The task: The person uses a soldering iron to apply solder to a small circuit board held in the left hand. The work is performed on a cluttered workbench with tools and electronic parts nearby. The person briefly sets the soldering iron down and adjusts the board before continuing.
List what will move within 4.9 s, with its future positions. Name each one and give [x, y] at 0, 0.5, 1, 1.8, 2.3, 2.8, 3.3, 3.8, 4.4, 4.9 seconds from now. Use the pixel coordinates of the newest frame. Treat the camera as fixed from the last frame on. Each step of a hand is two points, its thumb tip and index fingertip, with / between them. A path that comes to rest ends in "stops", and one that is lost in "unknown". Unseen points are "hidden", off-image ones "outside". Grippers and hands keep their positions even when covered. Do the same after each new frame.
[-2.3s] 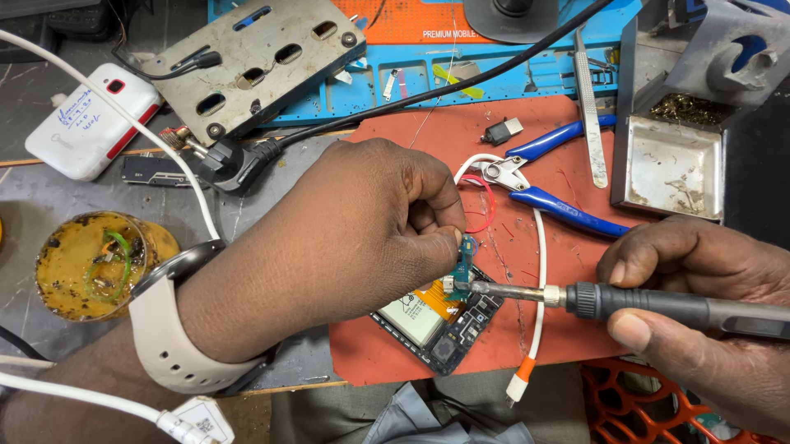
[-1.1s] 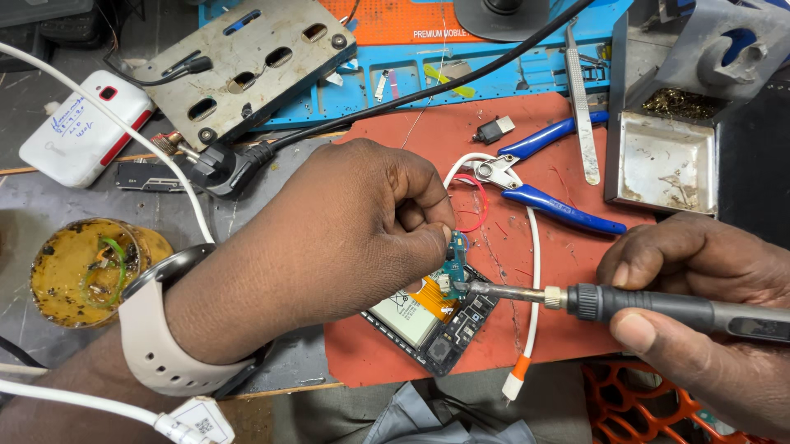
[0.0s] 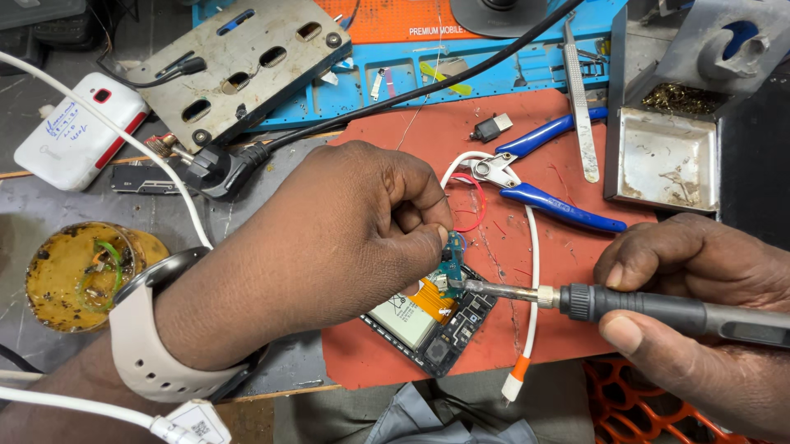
soldering iron with gray handle: [622, 306] [624, 308] [617, 309] [619, 310] [613, 314] [617, 315] [630, 320] [623, 318] [615, 318] [613, 320]
right hand: [613, 316]/[619, 287] [620, 319]/[622, 288] [606, 321]/[612, 290] [611, 320]/[620, 284] [602, 328]/[613, 293] [610, 327]/[623, 289] [624, 324]/[631, 289] [618, 326]/[624, 287] [610, 332]/[623, 284] [603, 333]/[615, 293]

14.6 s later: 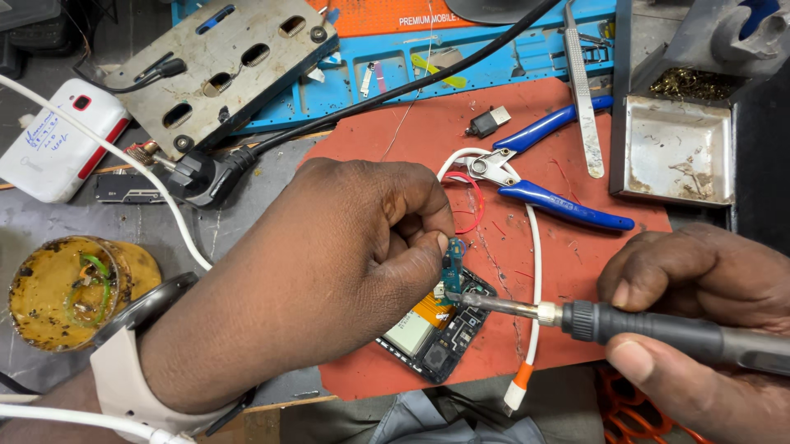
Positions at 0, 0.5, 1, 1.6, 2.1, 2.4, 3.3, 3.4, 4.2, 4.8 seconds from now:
soldering iron with gray handle: [622, 326] [669, 322] [703, 322] [646, 317] [631, 313] [626, 315] stops
small teal circuit board: [451, 271] [450, 279] [437, 282] [437, 276] stops
left hand: [435, 251]/[436, 244] [434, 258]/[434, 254] [419, 252]/[417, 246] [416, 247]/[418, 247] [418, 248]/[416, 254] stops
right hand: [620, 336]/[637, 295] [673, 330]/[687, 286] [717, 313]/[715, 368] [652, 330]/[662, 284] [637, 331]/[643, 283] [635, 333]/[639, 291] [622, 339]/[630, 307] [628, 338]/[644, 305] [620, 337]/[627, 298] [626, 340]/[634, 301]

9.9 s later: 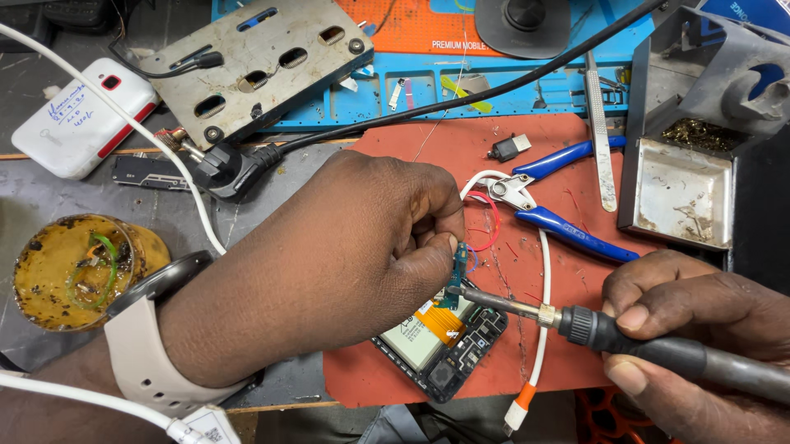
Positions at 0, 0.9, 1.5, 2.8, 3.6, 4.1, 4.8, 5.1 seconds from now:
soldering iron with gray handle: [617, 335] [612, 333] [639, 323] [619, 323] [621, 323] [617, 323] stops
right hand: [617, 360]/[630, 323] [614, 357]/[626, 320] [683, 328]/[644, 298] [634, 327]/[622, 291] [636, 322]/[626, 291] [629, 328]/[620, 294] stops

